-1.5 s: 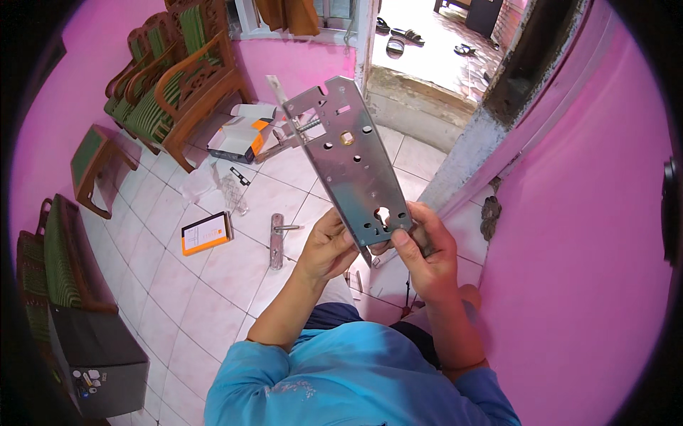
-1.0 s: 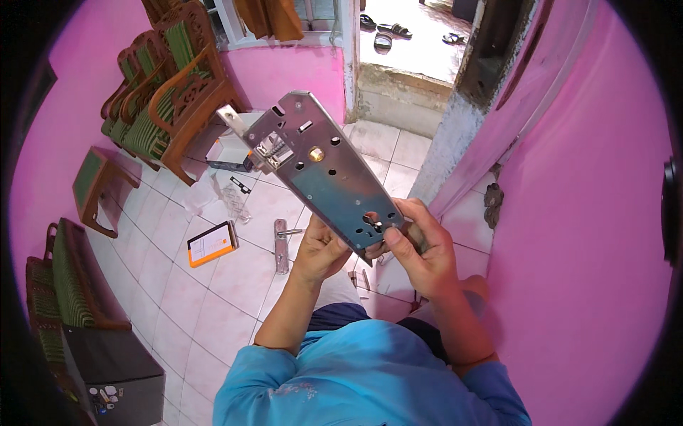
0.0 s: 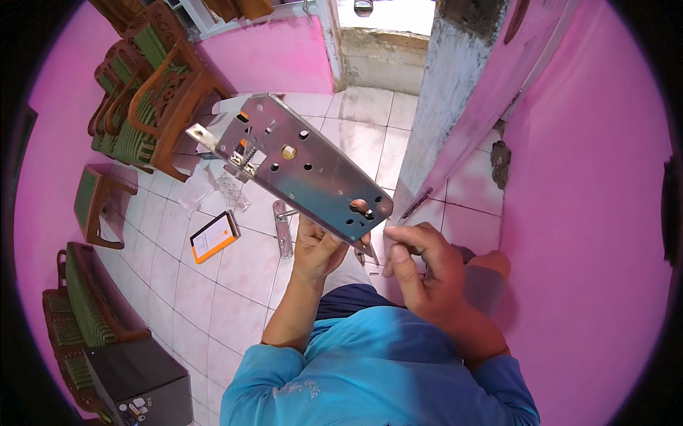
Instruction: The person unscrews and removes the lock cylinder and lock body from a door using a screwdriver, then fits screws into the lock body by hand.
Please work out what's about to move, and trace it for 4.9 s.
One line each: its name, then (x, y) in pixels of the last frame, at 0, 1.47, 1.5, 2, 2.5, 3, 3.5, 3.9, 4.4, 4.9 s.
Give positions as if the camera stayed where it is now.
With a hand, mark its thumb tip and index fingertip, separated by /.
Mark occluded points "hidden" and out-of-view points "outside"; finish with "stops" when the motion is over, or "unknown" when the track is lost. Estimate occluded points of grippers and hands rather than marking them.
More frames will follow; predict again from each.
steel mortise lock body: (302, 170) (313, 183) (313, 184) (321, 188) (310, 186) (297, 174) (296, 185) (279, 199) (285, 219) (273, 212)
left hand: (333, 237)/(342, 200) (345, 247)/(348, 210) (345, 247)/(348, 211) (344, 253)/(355, 221) (350, 246)/(345, 208) (351, 227)/(325, 189) (339, 217)/(335, 186) (326, 208)/(324, 187) (324, 213)/(318, 198) (308, 206)/(305, 185)
right hand: (395, 252)/(392, 228) (423, 249)/(420, 236) (425, 247)/(421, 236) (423, 260)/(424, 251) (375, 259)/(387, 233) (368, 242)/(373, 203) (376, 219)/(371, 183) (372, 223)/(364, 182) (367, 216)/(351, 188) (378, 218)/(389, 202)

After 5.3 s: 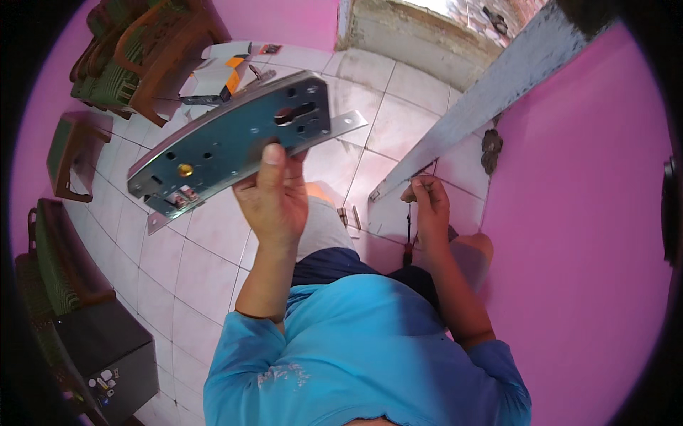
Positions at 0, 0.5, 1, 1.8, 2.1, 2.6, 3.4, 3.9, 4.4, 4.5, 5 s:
steel mortise lock body: (233, 147) (256, 173) (257, 103) (264, 174) (290, 181) (314, 202) (312, 217) (312, 222) (313, 225) (313, 225) (305, 230)
short silver sleeve screw: hidden hidden hidden hidden hidden hidden (353, 235) (350, 245) (350, 254) stops
left hand: (273, 144)/(255, 119) (286, 180)/(269, 144) (270, 110)/(273, 81) (273, 176)/(280, 160) (298, 189)/(306, 178) (322, 212)/(327, 203) (320, 226)/(321, 218) (319, 232)/(320, 224) (317, 236)/(322, 230) (315, 238)/(321, 232) (314, 239)/(315, 234)
right hand: (416, 182)/(412, 184) (436, 210)/(435, 209) (444, 204)/(445, 203) (313, 275)/(307, 273) (316, 282)/(313, 279) (364, 245)/(365, 241) (361, 232)/(358, 233) (356, 243)/(355, 242) (354, 251)/(355, 250) stops

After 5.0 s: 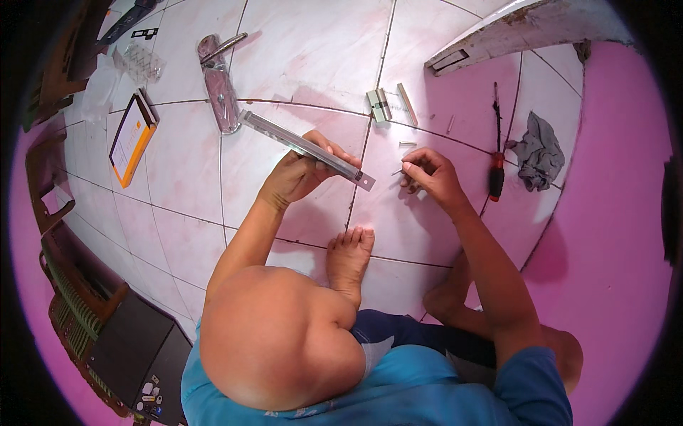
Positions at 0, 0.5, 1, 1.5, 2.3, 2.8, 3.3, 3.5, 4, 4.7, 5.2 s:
steel mortise lock body: (304, 148) (300, 150) (303, 148) (308, 122) (317, 114) (318, 112) (319, 113) (322, 113) (325, 115) (343, 119) (352, 121)
left hand: (326, 161)/(327, 150) (324, 166)/(328, 155) (329, 166)/(331, 153) (335, 156)/(339, 136) (341, 145)/(342, 121) (340, 144)/(338, 116) (342, 144)/(338, 115) (343, 144)/(340, 116) (342, 145)/(345, 116) (357, 164)/(361, 137) (363, 168)/(367, 141)
right hand: (406, 167)/(406, 163) (406, 166)/(406, 163) (404, 165)/(406, 164) (405, 159)/(405, 162) (407, 158)/(408, 164) (407, 157)/(408, 165) (406, 158)/(408, 165) (406, 158)/(408, 166) (403, 161)/(406, 164) (403, 160)/(405, 159) (421, 144)/(411, 147)

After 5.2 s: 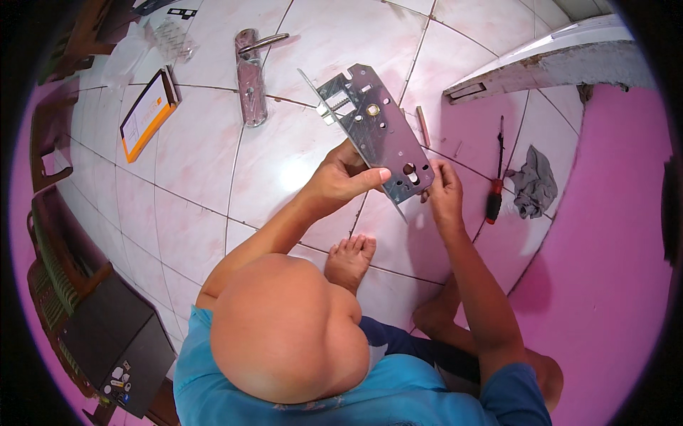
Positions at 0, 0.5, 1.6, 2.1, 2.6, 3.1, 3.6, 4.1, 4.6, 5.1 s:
steel mortise lock body: (375, 133) (366, 130) (353, 138) (358, 138) (380, 142) (397, 155) (394, 165) (383, 161) (377, 151) (349, 128)
left hand: (385, 174)/(389, 152) (374, 165)/(384, 144) (353, 131)/(372, 138) (379, 167)/(367, 136) (401, 194)/(386, 128) (390, 169)/(385, 143) (371, 139)/(391, 142) (361, 143)/(383, 159) (348, 129)/(376, 140) (324, 110)/(351, 121)
right hand: (431, 163)/(421, 165) (409, 176)/(412, 148) (372, 205)/(381, 175) (383, 186)/(387, 180) (395, 165)/(403, 143) (428, 140)/(421, 133) (435, 129)/(417, 133) (414, 133)/(409, 130) (417, 139)/(407, 132) (452, 157)/(454, 151)

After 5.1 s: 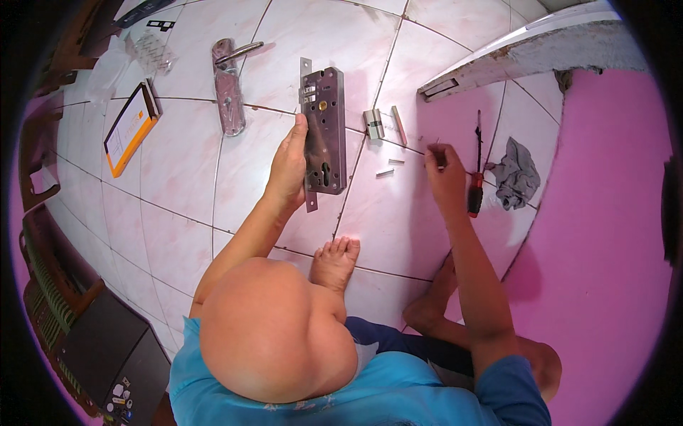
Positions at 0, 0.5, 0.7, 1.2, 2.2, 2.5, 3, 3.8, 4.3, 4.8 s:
metal lock cylinder: (374, 125) (374, 125) (374, 125) (374, 125) (374, 125) (372, 124) (363, 133) (354, 155) (357, 160) (351, 160)
left hand: (298, 116)/(325, 125) (298, 117)/(321, 118) (299, 117)/(320, 117) (296, 117)/(315, 117) (294, 121)/(311, 120) (290, 121)/(308, 121) (290, 122)/(309, 122) (290, 121)/(309, 119) (297, 122)/(311, 121) (303, 123)/(313, 125)
right hand: (429, 153)/(431, 148) (390, 153)/(401, 142) (376, 139)/(392, 127) (406, 149)/(415, 140) (380, 147)/(397, 135) (364, 138)/(384, 123) (365, 145)/(366, 141) (359, 166)/(354, 160) (359, 175)/(363, 165) (357, 170)/(360, 159)

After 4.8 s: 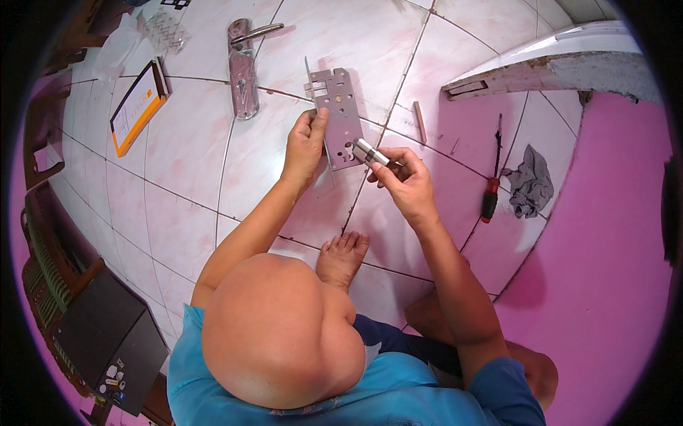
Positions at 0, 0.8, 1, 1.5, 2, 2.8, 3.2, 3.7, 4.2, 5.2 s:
steel mortise lock body: (337, 119) (341, 108) (342, 108) (346, 109) (353, 108) (353, 110) (351, 108) (358, 107) stops
left hand: (322, 111)/(331, 114) (325, 105)/(331, 103) (326, 105)/(333, 104) (331, 102)/(335, 103) (339, 99)/(341, 101) (340, 100)/(341, 104) (339, 99)/(340, 103) (343, 97)/(347, 103) stops
right hand: (375, 165)/(379, 153) (388, 160)/(385, 161) (389, 159)/(386, 162) (384, 162)/(390, 149) (380, 163)/(381, 146) (374, 162)/(374, 144) (377, 159)/(377, 142) (378, 158)/(383, 140) stops

